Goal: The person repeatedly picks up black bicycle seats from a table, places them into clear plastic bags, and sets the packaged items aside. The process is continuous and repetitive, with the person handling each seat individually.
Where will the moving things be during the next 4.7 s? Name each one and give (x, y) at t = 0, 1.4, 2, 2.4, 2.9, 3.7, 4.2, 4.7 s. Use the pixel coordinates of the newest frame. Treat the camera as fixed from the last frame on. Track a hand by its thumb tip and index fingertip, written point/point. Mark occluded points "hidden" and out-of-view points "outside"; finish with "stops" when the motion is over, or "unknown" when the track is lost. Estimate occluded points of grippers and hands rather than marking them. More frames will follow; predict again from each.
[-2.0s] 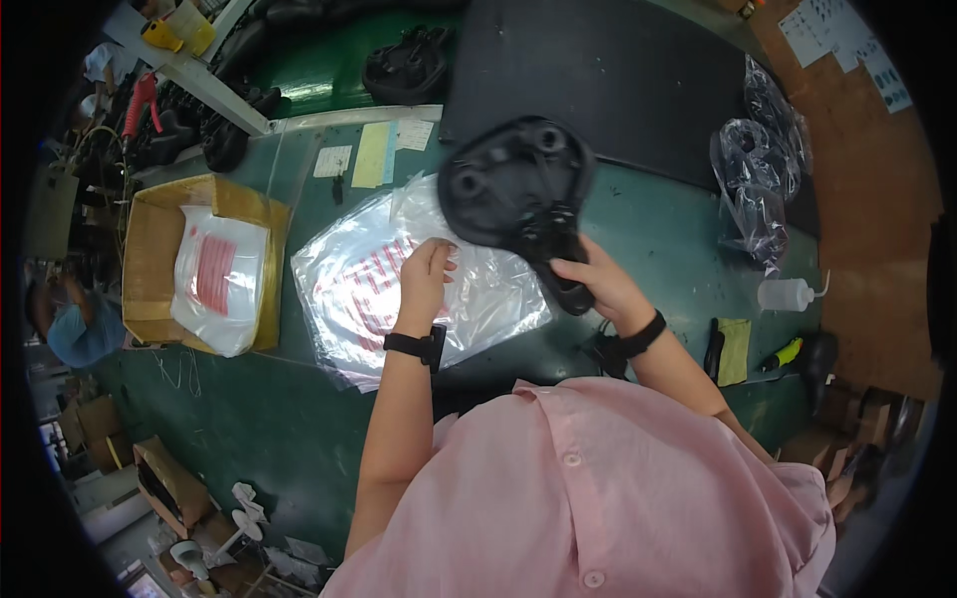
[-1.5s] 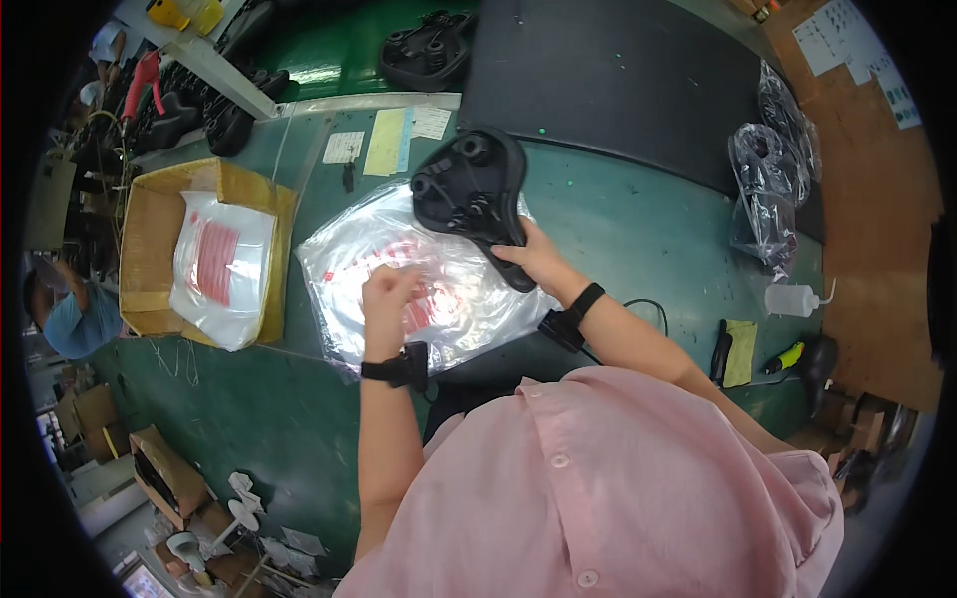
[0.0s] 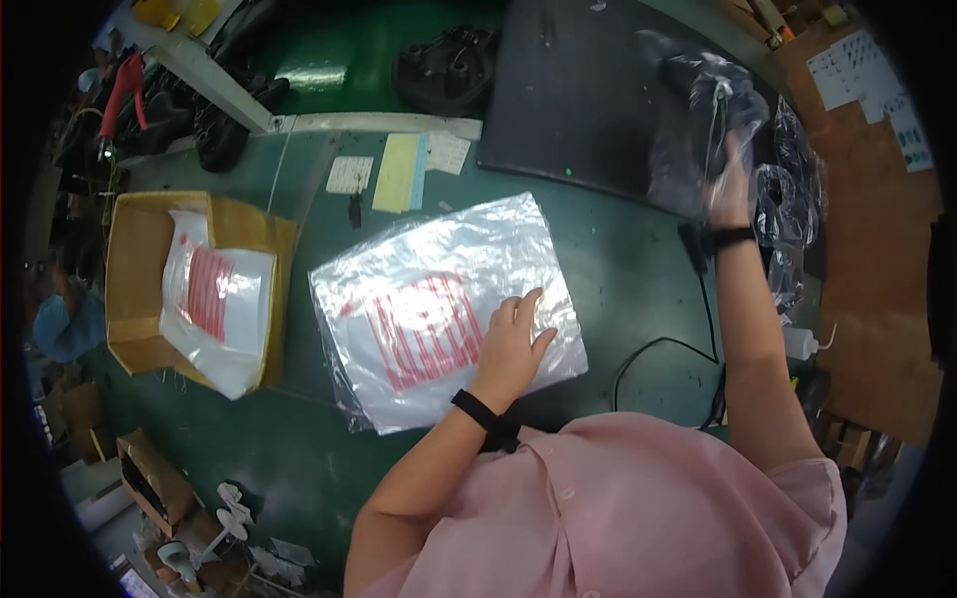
black bicycle seat: (721, 123) (720, 40) stops
black bicycle seat: (446, 72) (554, 172) (656, 283) (607, 297) (527, 257) (521, 245) (599, 253) (507, 272)
clear plastic bag with red print: (706, 132) (717, 40) stops
clear plastic bag with red print: (446, 311) (433, 313) (447, 316) (435, 313) (429, 333) (502, 344) (431, 309) (507, 279)
left hand: (552, 332)/(540, 294) (463, 306)/(450, 307) (498, 312)/(496, 315) (493, 328)/(498, 324) (391, 341)/(399, 340) (643, 472)/(676, 466) (471, 239)/(485, 235) (576, 350)/(590, 334)
right hand: (709, 137)/(695, 134) (612, 218)/(565, 248) (656, 353)/(665, 325) (616, 358)/(606, 336) (538, 330)/(543, 291) (543, 321)/(538, 292) (616, 325)/(618, 281) (570, 336)/(563, 297)

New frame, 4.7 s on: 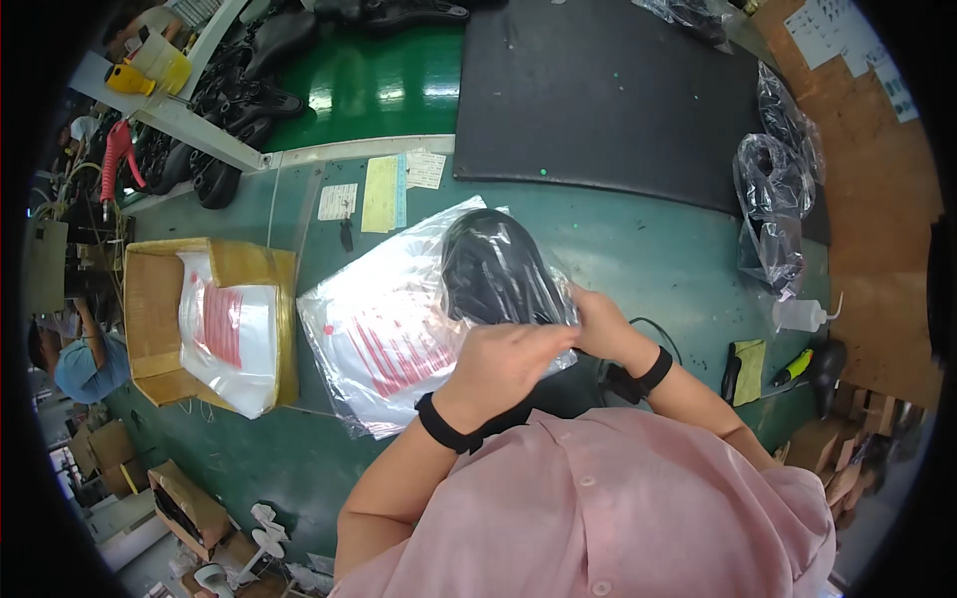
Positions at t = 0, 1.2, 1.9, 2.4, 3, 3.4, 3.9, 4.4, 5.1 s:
black bicycle seat: (502, 275) (771, 67) stops
black bicycle seat: (410, 13) (401, 1) (387, 5) (595, 280) (658, 317) (656, 326) (456, 277) (511, 246) (483, 275)
clear plastic bag with red print: (505, 281) (771, 67) stops
clear plastic bag with red print: (401, 329) (401, 329) (401, 329) (401, 329) (433, 316) (436, 319) (418, 345) (424, 340) (497, 292)
left hand: (554, 349)/(567, 333) (441, 332)/(429, 297) (439, 320)/(426, 283) (561, 264)/(528, 140) (502, 285)/(488, 270) (467, 289)/(464, 297) (480, 319)/(469, 325) (376, 338)/(386, 333) (625, 442)/(651, 418)
right hand: (560, 333)/(551, 297) (456, 32)/(465, 2) (448, 43)/(432, 69) (629, 327)/(585, 355) (638, 362)/(669, 328) (642, 346)/(635, 328) (496, 318)/(486, 287) (538, 314)/(546, 264) (531, 317)/(535, 281)

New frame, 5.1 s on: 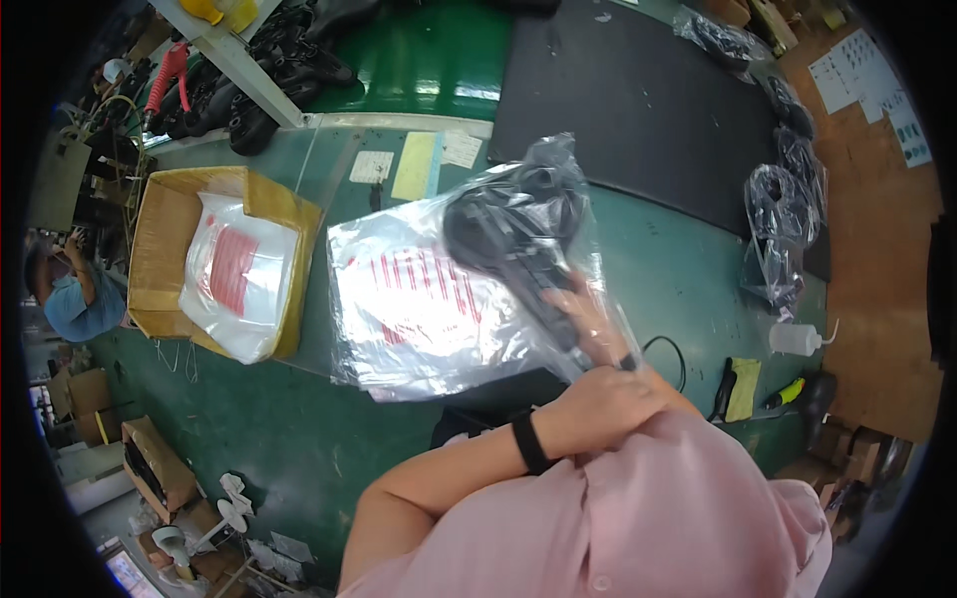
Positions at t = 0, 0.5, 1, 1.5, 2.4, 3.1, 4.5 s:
black bicycle seat: (517, 236) (654, 28) hidden hidden hidden hidden hidden
black bicycle seat: (346, 6) (346, 6) (338, 24) (464, 68) (635, 267) (559, 251) (754, 348)
clear plastic bag with red print: (531, 251) (655, 30) hidden hidden hidden hidden hidden
clear plastic bag with red print: (431, 299) (431, 299) (431, 299) (431, 299) (454, 275) (449, 284) (437, 257)
left hand: (631, 423)/(658, 399) (461, 323)/(445, 273) (461, 324)/(451, 287) (442, 301)/(438, 262) (498, 247)/(488, 258) (489, 267)/(492, 271) (435, 301)/(439, 305)
right hand: (550, 292)/(554, 264) (508, 63)/(507, 56) (332, 83)/(345, 56) (529, 91)/(480, 117) (631, 303)/(619, 310) (572, 279)/(557, 297) (583, 64)/(575, 46)

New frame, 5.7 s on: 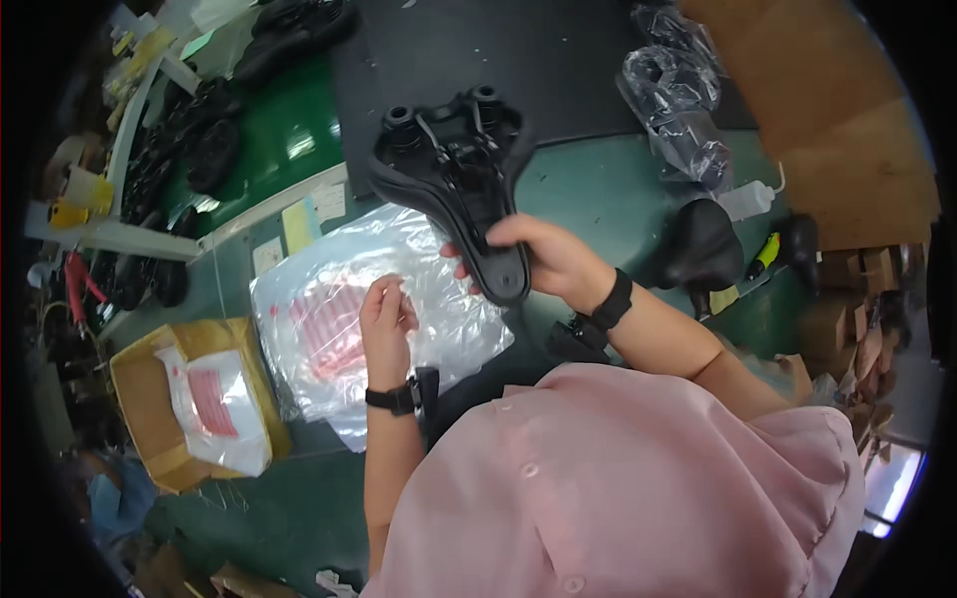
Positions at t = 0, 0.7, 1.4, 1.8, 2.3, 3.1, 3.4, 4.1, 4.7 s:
black bicycle seat: (456, 176) (398, 325) (527, 41) outside stops
black bicycle seat: (214, 154) (214, 154) (214, 154) (262, 132) (346, 186) (525, 209) (534, 222) (377, 256) (495, 198)
clear plastic bag with red print: (374, 314) (373, 315) (538, 60) outside stops
left hand: (394, 285)/(405, 286) (367, 334)/(370, 326) (443, 327)/(428, 290) (397, 347)/(397, 337) (311, 312)/(310, 296) (491, 286)/(487, 277) (446, 284)/(425, 277) (408, 306)/(415, 307) (436, 304)/(432, 306)
right hand: (493, 233)/(453, 229) (466, 337)/(434, 309) (490, 90)/(478, 88) (268, 130)/(285, 133) (379, 139)/(367, 133) (541, 240)/(518, 253) (558, 256)/(542, 262) (429, 297)/(412, 285) (532, 268)/(513, 230)

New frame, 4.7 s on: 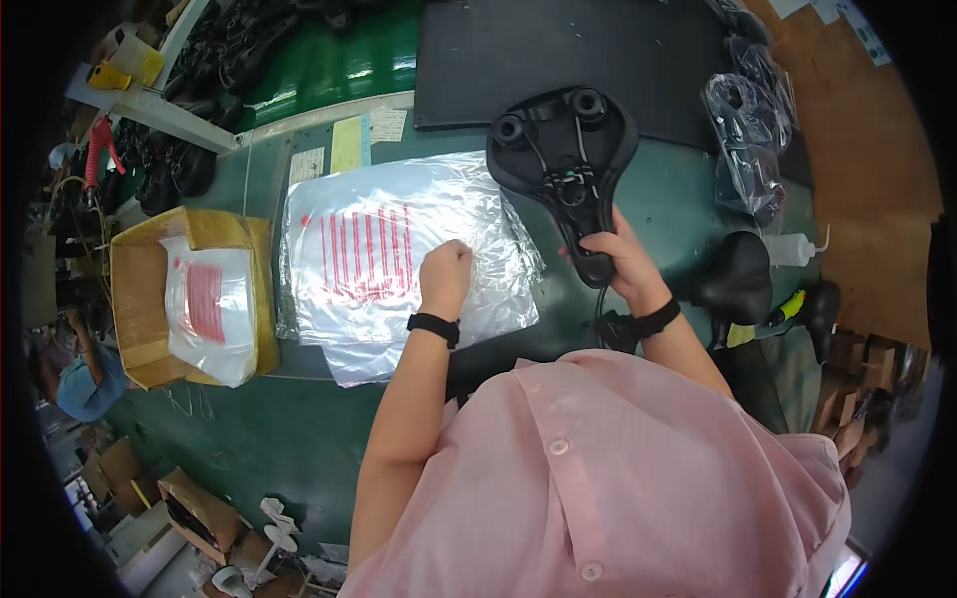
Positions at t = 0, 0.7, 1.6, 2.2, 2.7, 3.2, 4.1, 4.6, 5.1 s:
black bicycle seat: (565, 164) (450, 202) (493, 156) (421, 237) (588, 79) outside outside outside hidden
black bicycle seat: hidden hidden (264, 50) (264, 50) (264, 50) (300, 45) (310, 284) (619, 316) (614, 222)
clear plastic bag with red print: (404, 251) (397, 263) (406, 262) (409, 233) (585, 91) outside outside outside hidden
left hand: (470, 254)/(465, 256) (382, 270)/(391, 269) (360, 290)/(365, 285) (415, 331)/(427, 306) (493, 276)/(487, 227) (403, 284)/(404, 270) (344, 229)/(374, 195) (535, 251)/(465, 146) (487, 250)/(470, 236)
right hand: (584, 243)/(573, 201) (484, 262)/(465, 238) (530, 246)/(514, 188) (491, 288)/(468, 250) (578, 107)/(571, 95) (334, 29)/(349, 35) (548, 229)/(487, 130) (616, 277)/(566, 311) (603, 274)/(640, 222)

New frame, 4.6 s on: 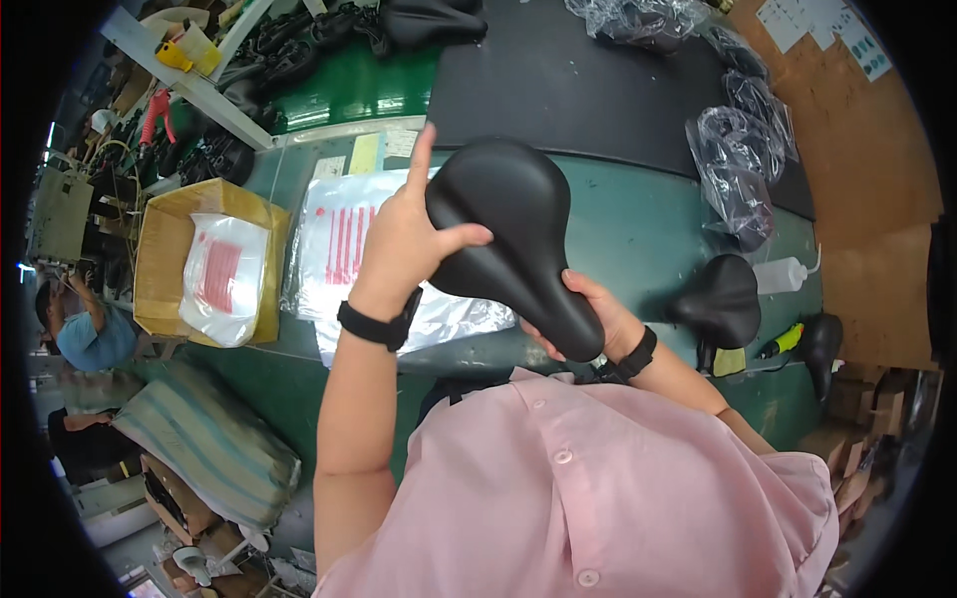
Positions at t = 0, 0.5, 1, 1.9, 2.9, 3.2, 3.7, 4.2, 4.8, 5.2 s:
black bicycle seat: (508, 236) (569, 221) (537, 199) (414, 241) (749, 106) stops
black bicycle seat: (431, 19) (431, 19) (431, 19) (431, 19) (431, 19) (435, 21) (503, 80) (572, 209) (438, 176) (439, 182)
clear plastic bag with red print: (381, 254) (394, 248) (402, 255) (403, 270) (748, 105) stops
left hand: (488, 232)/(437, 145) (475, 261)/(461, 247) (438, 251)/(438, 264) (346, 248)/(359, 246) (447, 288)/(440, 250) (449, 300)/(445, 263) (432, 282)/(427, 246) (481, 247)/(463, 227) (435, 247)/(436, 248) (309, 269)/(315, 265)
right hand: (569, 266)/(524, 299) (581, 287)/(619, 239) (536, 255)/(530, 241) (469, 270)/(460, 227) (543, 47)/(551, 38) (475, 44)/(478, 5) (562, 117)/(512, 135) (598, 250)/(570, 251) (462, 238)/(454, 227) (448, 234)/(459, 214)

